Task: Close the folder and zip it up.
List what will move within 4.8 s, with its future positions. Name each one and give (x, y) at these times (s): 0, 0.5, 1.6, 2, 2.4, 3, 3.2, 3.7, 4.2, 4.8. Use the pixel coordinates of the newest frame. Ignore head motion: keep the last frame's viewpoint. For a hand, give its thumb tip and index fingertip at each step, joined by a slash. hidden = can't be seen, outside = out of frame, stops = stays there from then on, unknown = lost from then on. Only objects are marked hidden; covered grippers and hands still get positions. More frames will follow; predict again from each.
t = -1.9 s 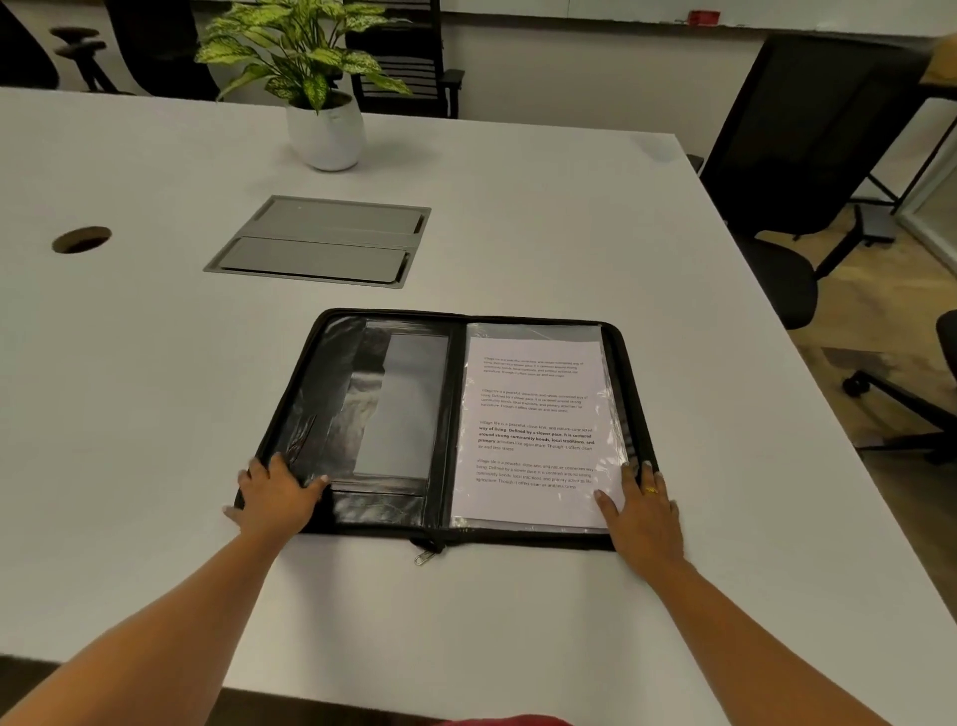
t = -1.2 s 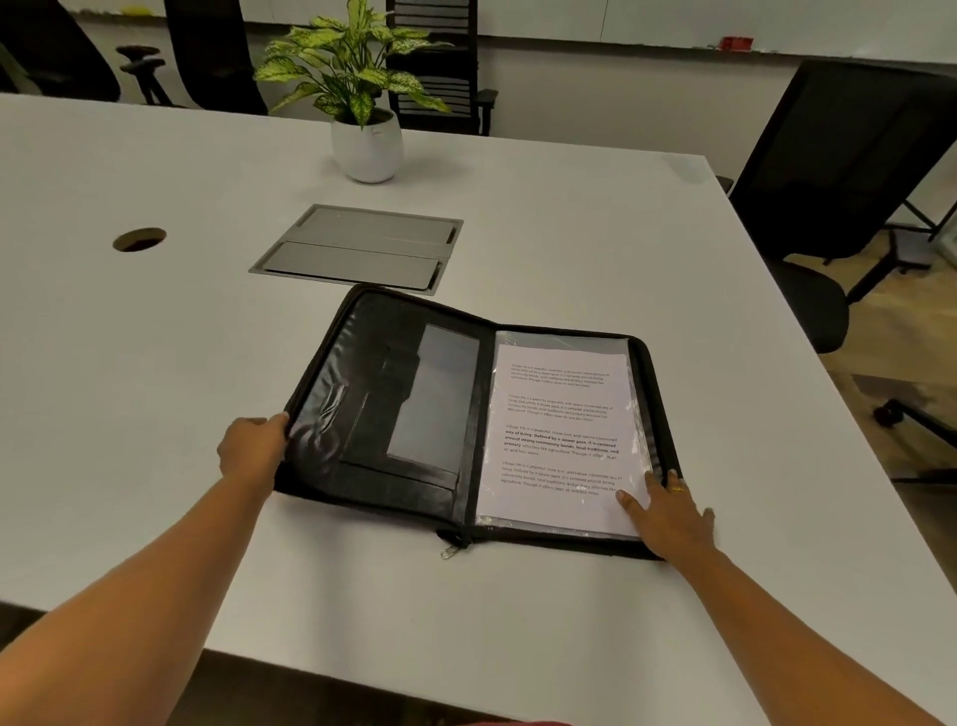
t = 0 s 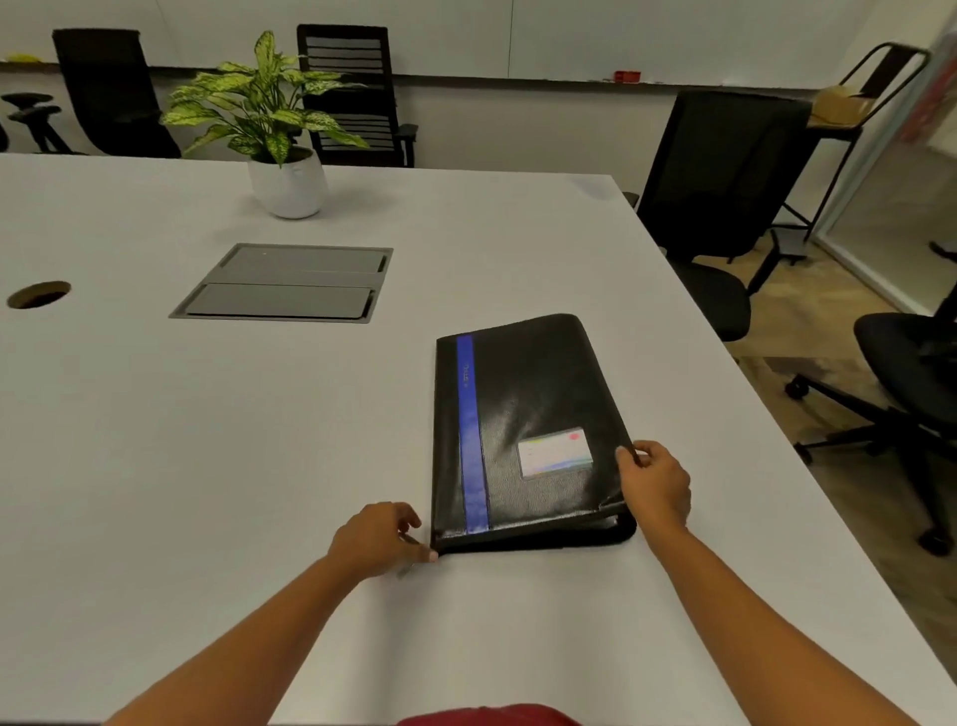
left hand: (439, 553)/(419, 523) (414, 549)/(418, 539) (412, 554)/(412, 569) (406, 548)/(407, 550) (402, 546)/(402, 546) (473, 544)/(473, 487) (470, 533)/(481, 493) (457, 534)/(478, 494) (453, 539)/(477, 495) (518, 521)/(497, 495)
right hand: (623, 446)/(634, 447) (564, 532)/(589, 482) (424, 564)/(431, 572) (443, 547)/(445, 555) (492, 540)/(491, 550) (510, 532)/(514, 559) (510, 533)/(516, 557) (547, 534)/(549, 561) (619, 534)/(614, 559) (630, 527)/(624, 538)

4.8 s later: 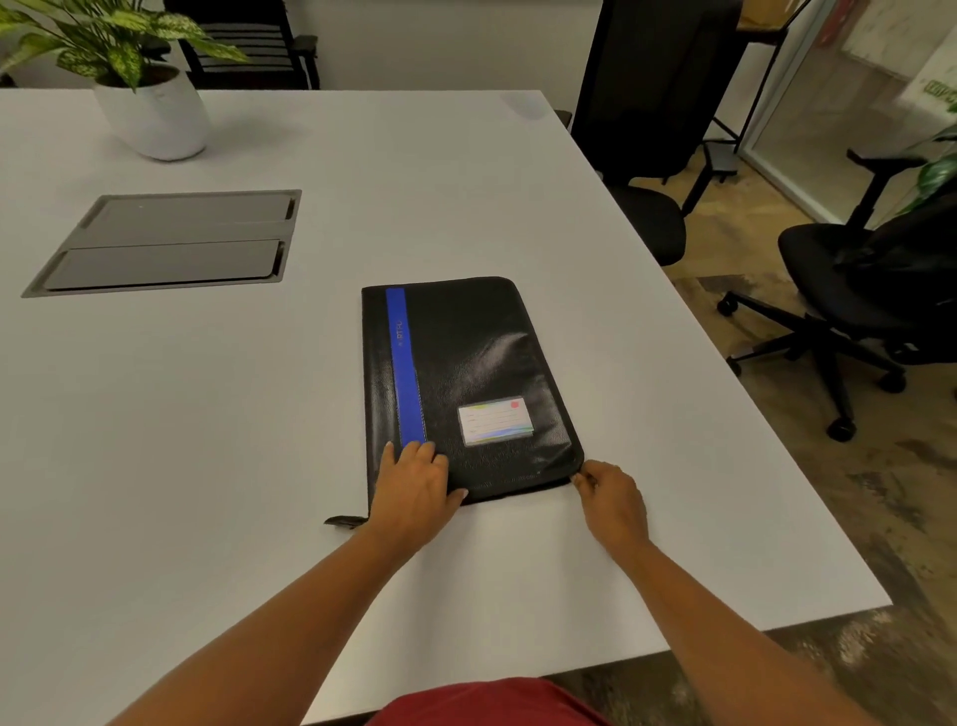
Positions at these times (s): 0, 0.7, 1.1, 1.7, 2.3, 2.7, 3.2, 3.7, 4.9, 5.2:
black zip folder with blue stripe: (465, 388) (466, 390) (466, 390) (466, 390) (457, 391) (451, 398) stops
left hand: (466, 482)/(443, 457) (538, 472)/(486, 408) (537, 473)/(488, 408) (548, 440)/(508, 394) (524, 390)/(504, 358) (515, 385)/(496, 374) (519, 383)/(495, 366) (493, 377)/(480, 350) (467, 356)/(453, 358) (454, 314)/(434, 296)
right hand: (580, 470)/(576, 482) (582, 469)/(581, 466) (576, 430)/(575, 430) (568, 413)/(560, 407) (553, 420)/(549, 417) (545, 391)/(541, 389) (546, 371)/(541, 369) (540, 376)/(543, 377) (525, 333)/(520, 341) (530, 331)/(526, 331)

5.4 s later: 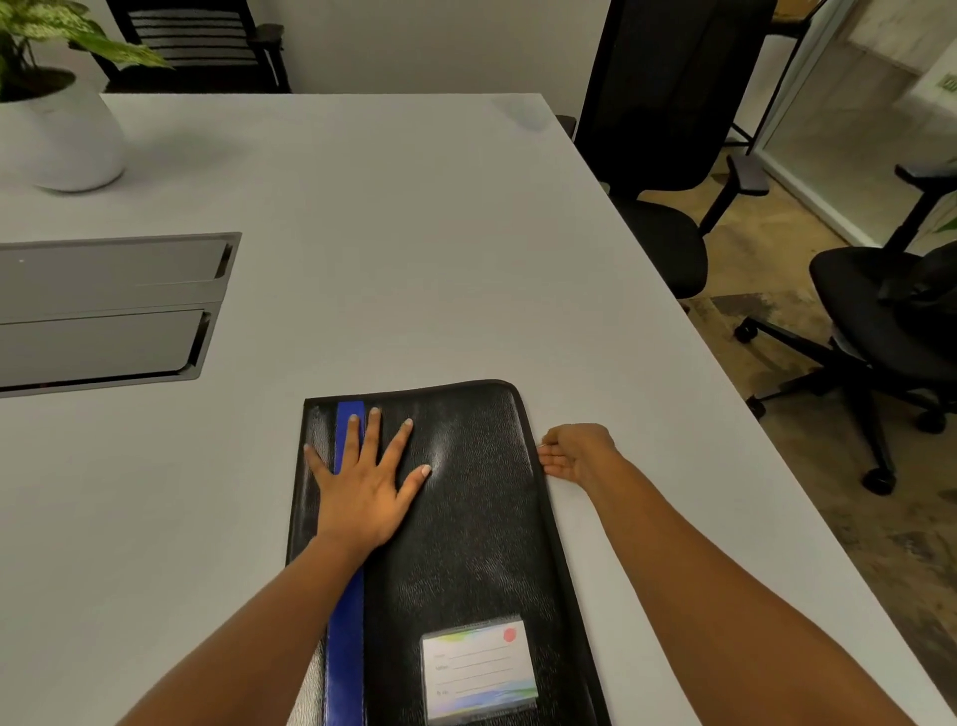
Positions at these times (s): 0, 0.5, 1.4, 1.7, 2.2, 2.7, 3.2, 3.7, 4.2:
left hand: (426, 467)/(406, 414) (422, 466)/(406, 414) (426, 464)/(401, 407) (427, 462)/(401, 409) (376, 430)/(317, 407) (377, 429)/(319, 413) (383, 427)/(319, 408) (354, 448)/(295, 411) (353, 448)/(296, 408)
right hand: (546, 442)/(542, 448) (529, 409)/(522, 410) (507, 373)/(503, 375) (488, 365)/(482, 361) (484, 374)/(481, 366) (437, 371)/(443, 361) (387, 380)/(387, 377) (380, 372)/(380, 368) (364, 372)/(364, 372)

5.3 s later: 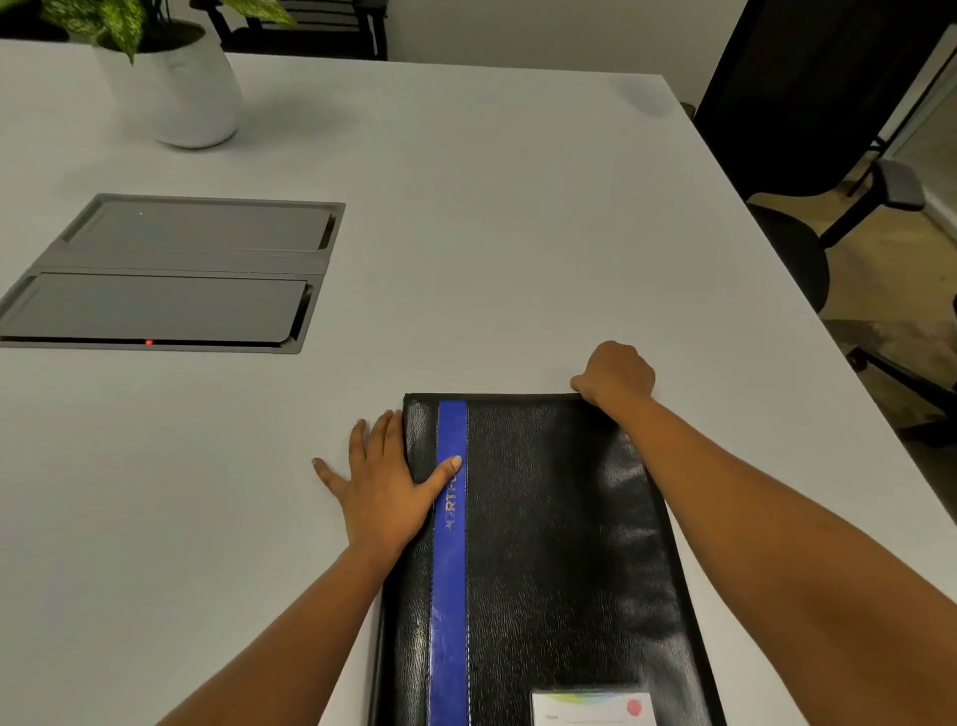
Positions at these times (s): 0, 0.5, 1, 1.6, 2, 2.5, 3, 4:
black zip folder with blue stripe: (538, 599) (536, 594) (533, 586) (533, 585) (537, 587) (541, 586) (543, 587) (545, 649)
left hand: (459, 455)/(399, 405) (495, 395)/(488, 390) (481, 383)/(476, 386) (481, 377)/(475, 383) (477, 382)/(460, 358) (398, 370)/(392, 353) (399, 371)/(393, 348) (479, 661)/(443, 574)
right hand: (588, 386)/(594, 384) (589, 387)/(590, 380) (536, 376)/(540, 378) (533, 371)/(539, 366) (489, 375)/(497, 370) (445, 375)/(443, 373) (411, 373)/(421, 379) (516, 645)/(536, 568)

